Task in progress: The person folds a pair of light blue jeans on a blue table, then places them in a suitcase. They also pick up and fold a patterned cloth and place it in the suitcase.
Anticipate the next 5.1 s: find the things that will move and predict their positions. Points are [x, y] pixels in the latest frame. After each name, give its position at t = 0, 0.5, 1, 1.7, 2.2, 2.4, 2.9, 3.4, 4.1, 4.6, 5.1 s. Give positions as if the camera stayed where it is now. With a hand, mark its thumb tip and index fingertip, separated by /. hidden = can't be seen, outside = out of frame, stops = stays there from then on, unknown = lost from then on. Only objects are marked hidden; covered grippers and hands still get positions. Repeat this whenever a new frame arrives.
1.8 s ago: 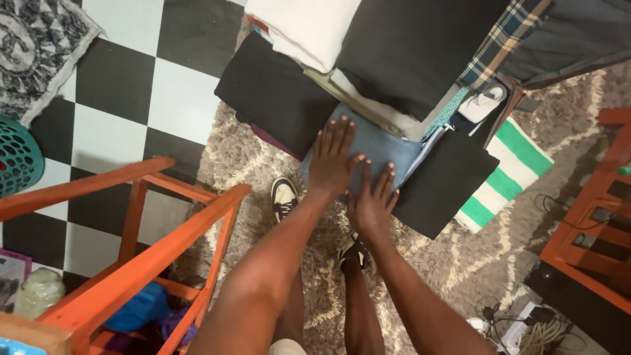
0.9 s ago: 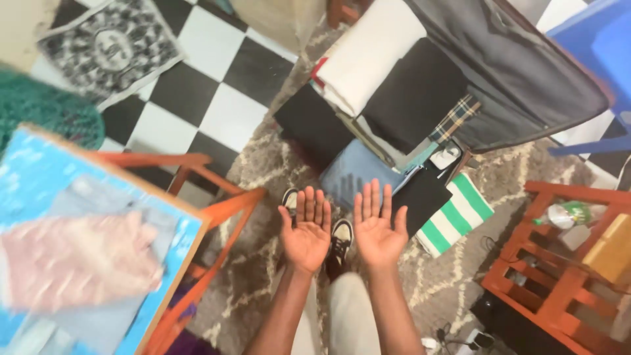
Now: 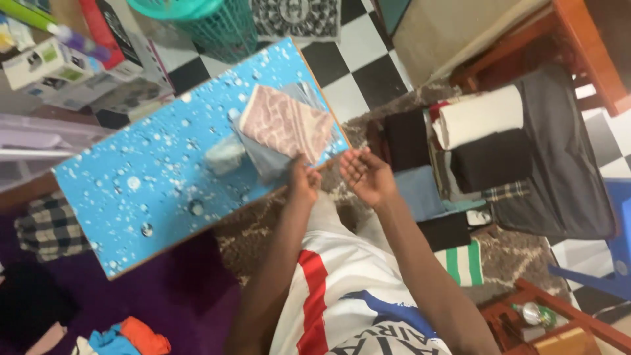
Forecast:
pink patterned cloth: [286, 123] [258, 136] [235, 120] [199, 132] [175, 153] stops
folded light blue jeans: [271, 158] [271, 158] [271, 158] [299, 121] [319, 131] [335, 148] [427, 211] [449, 214] [456, 208] [444, 223] [444, 223]
left hand: [298, 155]/[304, 160] [291, 164]/[295, 167] [238, 129]/[245, 121] [205, 157]/[206, 153] [266, 151]/[295, 146] [258, 131]/[295, 132] [389, 194]/[390, 191] [435, 199]/[426, 195] [445, 201]/[448, 184] [437, 198]/[438, 193] [375, 190]/[397, 184]
right hand: [365, 152]/[356, 154] [306, 149]/[301, 153] [319, 156]/[311, 163] [319, 133]/[317, 135] [335, 138]/[341, 128] [358, 158]/[357, 149] [446, 231]/[445, 220] [444, 240]/[440, 237] [431, 224]/[445, 210] [446, 217]/[433, 215] [428, 194]/[405, 181]

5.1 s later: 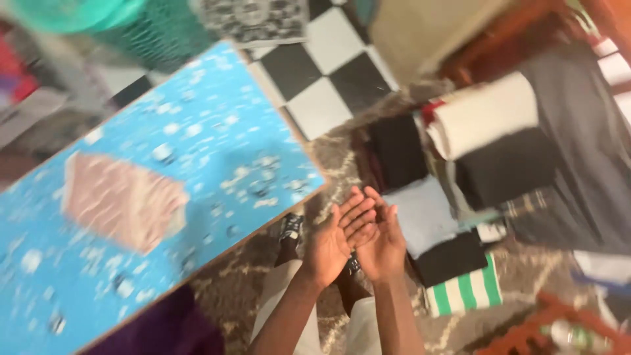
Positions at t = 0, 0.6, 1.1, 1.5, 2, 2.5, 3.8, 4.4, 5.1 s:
pink patterned cloth: [123, 201] [123, 201] [102, 187] [78, 184] [238, 195] [396, 220] [499, 176] [485, 178] [504, 188]
left hand: [333, 206]/[363, 196] [136, 218]/[120, 219] [102, 188]/[112, 178] [85, 205]/[81, 183] [224, 234]/[226, 195] [334, 230]/[338, 197] [491, 153]/[482, 143] [490, 143]/[478, 138] [500, 164]/[483, 154]
right hand: [399, 209]/[371, 193] [220, 198]/[227, 189] [178, 192]/[188, 174] [186, 207]/[196, 178] [329, 235]/[286, 208] [431, 238]/[437, 218] [515, 188]/[497, 183] [492, 196]/[483, 196] [527, 199]/[514, 199]

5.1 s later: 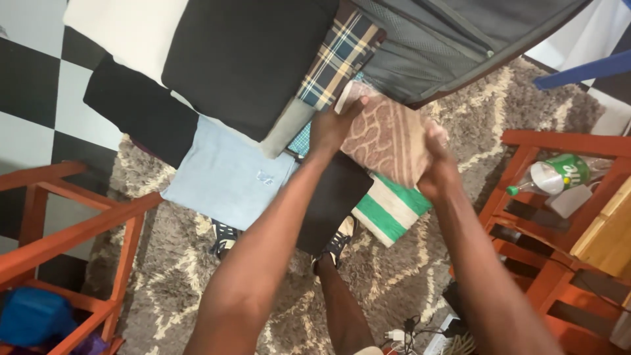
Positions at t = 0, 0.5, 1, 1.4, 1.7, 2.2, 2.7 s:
pink patterned cloth: [386, 136] [363, 172] [364, 127] [358, 149] [362, 148] [369, 142] [372, 127]
left hand: [366, 101]/[349, 86] [345, 148]/[351, 155] [353, 132]/[355, 115] [338, 122]/[310, 83] [341, 175]/[346, 119] [356, 133]/[349, 111] [375, 132]/[339, 143]
right hand: [430, 134]/[421, 132] [377, 205]/[375, 181] [397, 134]/[389, 120] [394, 138]/[419, 127] [376, 167]/[388, 130] [394, 129]/[397, 114] [378, 107]/[383, 83]

